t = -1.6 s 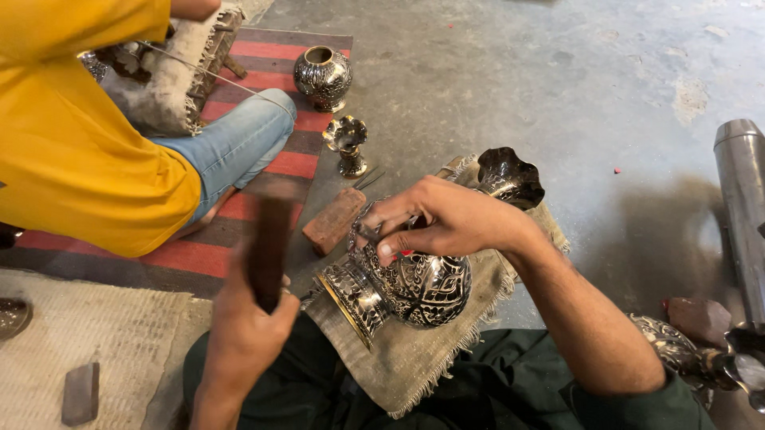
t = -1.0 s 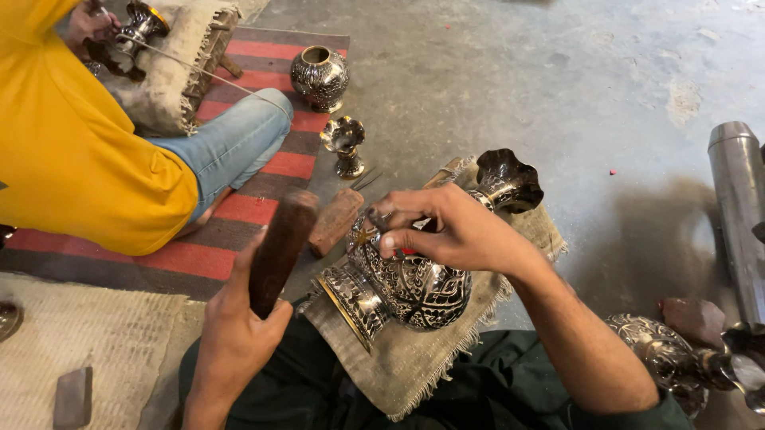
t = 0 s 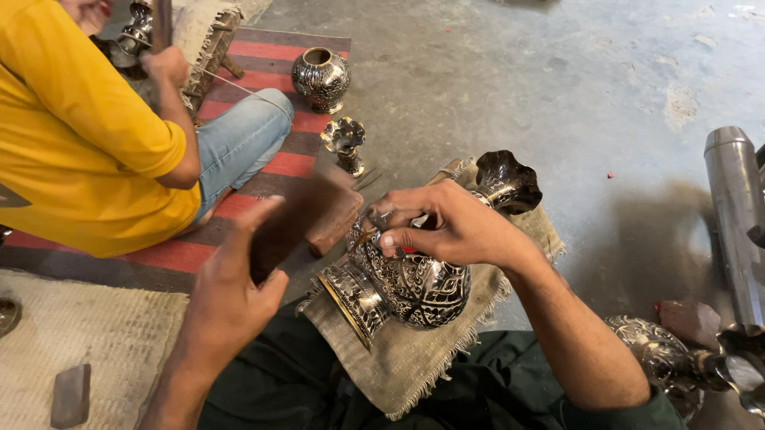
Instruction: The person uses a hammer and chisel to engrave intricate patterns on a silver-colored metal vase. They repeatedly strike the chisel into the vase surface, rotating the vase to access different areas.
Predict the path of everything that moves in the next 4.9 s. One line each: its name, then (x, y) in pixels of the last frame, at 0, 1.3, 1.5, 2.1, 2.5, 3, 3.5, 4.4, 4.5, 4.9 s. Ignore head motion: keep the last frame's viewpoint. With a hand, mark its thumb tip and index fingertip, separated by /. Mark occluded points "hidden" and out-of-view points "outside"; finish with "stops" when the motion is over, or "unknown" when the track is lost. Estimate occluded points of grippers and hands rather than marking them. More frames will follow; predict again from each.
dark wooden mallet stick: (290, 231) (265, 219) (271, 225) (263, 239) (296, 259) (323, 247) (273, 233) (310, 232) (316, 232) (320, 231)
small metal chisel: (373, 221) (378, 221) (378, 221) (386, 224) (386, 227) (390, 231) (388, 226) stops
left hand: (284, 273)/(277, 203) (290, 268)/(279, 197) (286, 266)/(276, 200) (279, 282)/(257, 227) (306, 315)/(280, 254) (295, 301)/(289, 230) (292, 285)/(262, 228) (290, 274)/(271, 212) (291, 276)/(278, 212) (291, 274)/(279, 211)
right hand: (383, 242)/(369, 224) (386, 242)/(370, 232) (385, 241)/(367, 228) (396, 239)/(374, 227) (405, 245)/(379, 235) (405, 247)/(390, 246) (401, 246)/(381, 230) (402, 245)/(388, 237) stops

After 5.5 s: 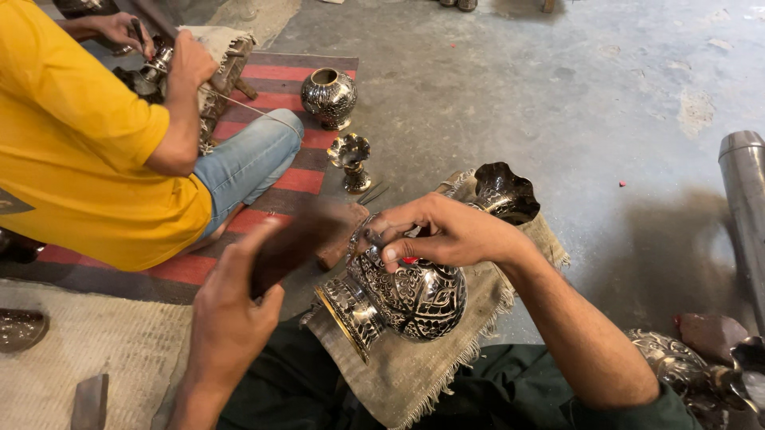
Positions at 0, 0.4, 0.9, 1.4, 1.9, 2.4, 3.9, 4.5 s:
dark wooden mallet stick: (293, 248) (304, 250) (291, 365) (346, 386) (367, 409) (367, 409) (367, 409) (349, 398)
small metal chisel: (373, 238) (376, 241) (438, 232) (465, 223) (513, 245) (553, 301) (496, 362) (515, 286)
engraved metal vase with fluted mouth: (416, 283) (416, 283) (416, 283) (418, 286) (418, 296) (418, 295) (407, 286) (393, 285)
left hand: (283, 287)/(271, 225) (284, 293)/(282, 226) (299, 413)/(283, 359) (332, 398)/(314, 349) (374, 350)/(369, 333) (378, 351)/(367, 342) (373, 348)/(359, 344) (335, 429)/(323, 397)
right hand: (389, 256)/(376, 254) (392, 256)/(373, 251) (434, 251)/(443, 238) (445, 246)/(454, 229) (494, 244)/(512, 244) (540, 285)/(549, 306) (501, 362)/(494, 351) (512, 296)/(505, 272)

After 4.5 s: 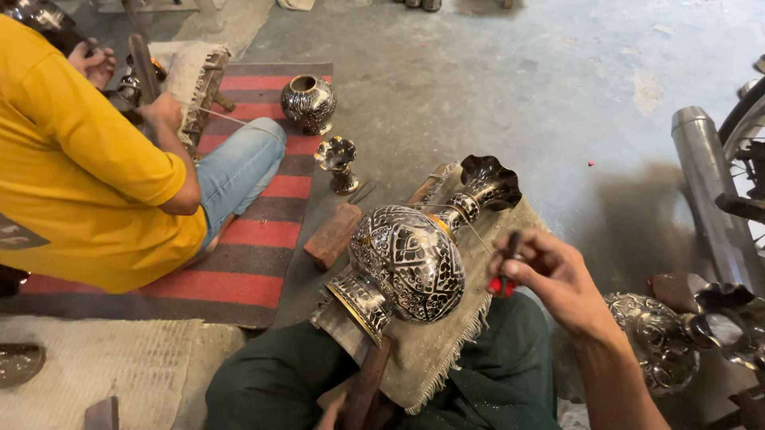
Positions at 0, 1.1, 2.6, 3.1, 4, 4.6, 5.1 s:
dark wooden mallet stick: (366, 385) (312, 293) (280, 264) (313, 261) (292, 261) (299, 257) (281, 285)
small metal chisel: (509, 259) (375, 247) (370, 245) (374, 244) (369, 238) (366, 239) (378, 242)
left hand: (356, 415)/(341, 387) (316, 340)/(290, 287) (294, 306)/(258, 250) (288, 301)/(282, 245) (287, 297)/(261, 242) (281, 297)/(266, 245) (292, 331)/(260, 278)
right hand: (508, 267)/(500, 248) (385, 265)/(373, 243) (379, 264)/(370, 243) (376, 264)/(372, 241) (377, 260)/(363, 238) (377, 260)/(368, 244) (390, 260)/(374, 243)

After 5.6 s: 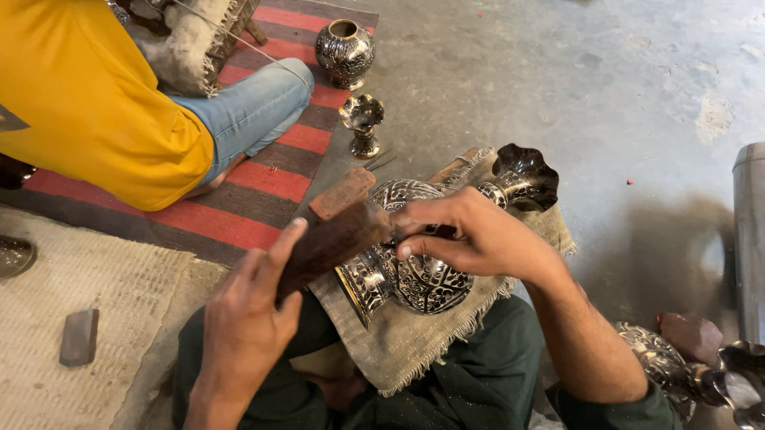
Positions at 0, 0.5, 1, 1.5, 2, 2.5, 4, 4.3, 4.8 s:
dark wooden mallet stick: (325, 248) (318, 248) (291, 237) (323, 230) (311, 223) (293, 223) (299, 246) (329, 256) (287, 249)
small metal chisel: (394, 232) (385, 237) (395, 222) (399, 226) (392, 219) (391, 218) (408, 235) (404, 244) (412, 221)
left hand: (295, 296)/(296, 225) (289, 301)/(287, 229) (290, 283)/(267, 211) (288, 268)/(296, 198) (291, 264)/(281, 190) (293, 262)/(271, 188) (304, 298)/(274, 221) (293, 301)/(296, 226) (295, 295)/(261, 221)
right hand: (401, 255)/(389, 229) (399, 254)/(387, 243) (400, 247)/(391, 217) (399, 251)/(398, 224) (398, 246)/(397, 222) (400, 244)/(394, 221) (417, 259)/(401, 233) (411, 262)/(395, 248) (417, 247)/(412, 230)

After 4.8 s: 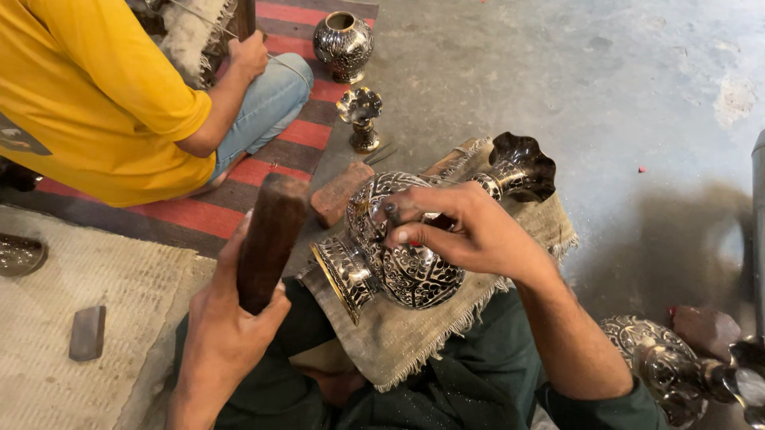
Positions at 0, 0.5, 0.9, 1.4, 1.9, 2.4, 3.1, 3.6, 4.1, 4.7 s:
dark wooden mallet stick: (270, 244) (269, 225) (313, 228) (284, 213) (309, 222) (314, 222) (274, 225) (282, 250) (325, 249) (277, 249)
small metal chisel: (392, 214) (388, 217) (390, 221) (387, 216) (390, 219) (390, 218) (387, 218) (404, 223) (405, 233) (407, 218)
left hand: (280, 290)/(242, 217) (274, 283)/(242, 202) (282, 272)/(270, 188) (282, 262)/(252, 181) (269, 262)/(278, 195) (274, 258)/(277, 194) (272, 272)/(282, 195) (292, 298)/(264, 243) (284, 291)/(293, 222) (285, 288)/(256, 221)
right hand: (397, 240)/(392, 223) (395, 246)/(389, 225) (395, 247)/(386, 220) (394, 245)/(384, 222) (392, 243)/(382, 216) (393, 241)/(376, 218) (397, 242)/(380, 218) (415, 248)/(401, 233) (413, 248)/(399, 243) (412, 241)/(396, 229)

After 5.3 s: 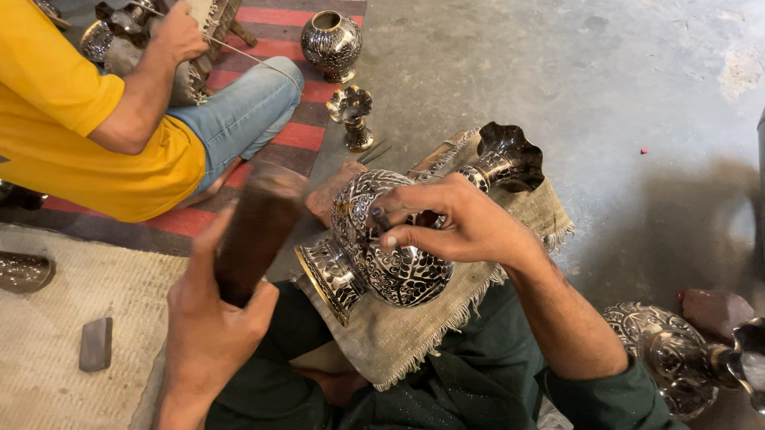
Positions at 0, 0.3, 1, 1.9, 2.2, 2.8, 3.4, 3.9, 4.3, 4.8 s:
dark wooden mallet stick: (256, 236) (293, 227) (289, 228) (302, 226) (288, 227) (303, 228) (282, 222) (296, 226) (274, 216) (305, 222)
small metal chisel: (379, 219) (380, 221) (377, 218) (383, 221) (380, 219) (385, 222) (402, 218) stops
left hand: (266, 276)/(229, 206) (263, 270)/(252, 188) (272, 270)/(261, 197) (261, 266)/(266, 204) (263, 263)/(254, 198) (259, 268)/(244, 205) (276, 281)/(251, 201) (252, 267)/(262, 195) (266, 266)/(244, 188) (260, 260)/(263, 188)
right hand: (390, 245)/(377, 217) (388, 247)/(382, 228) (388, 243)/(374, 219) (389, 242)/(377, 227) (391, 241)/(372, 221) (392, 240)/(381, 230) (406, 239)/(389, 219) stops

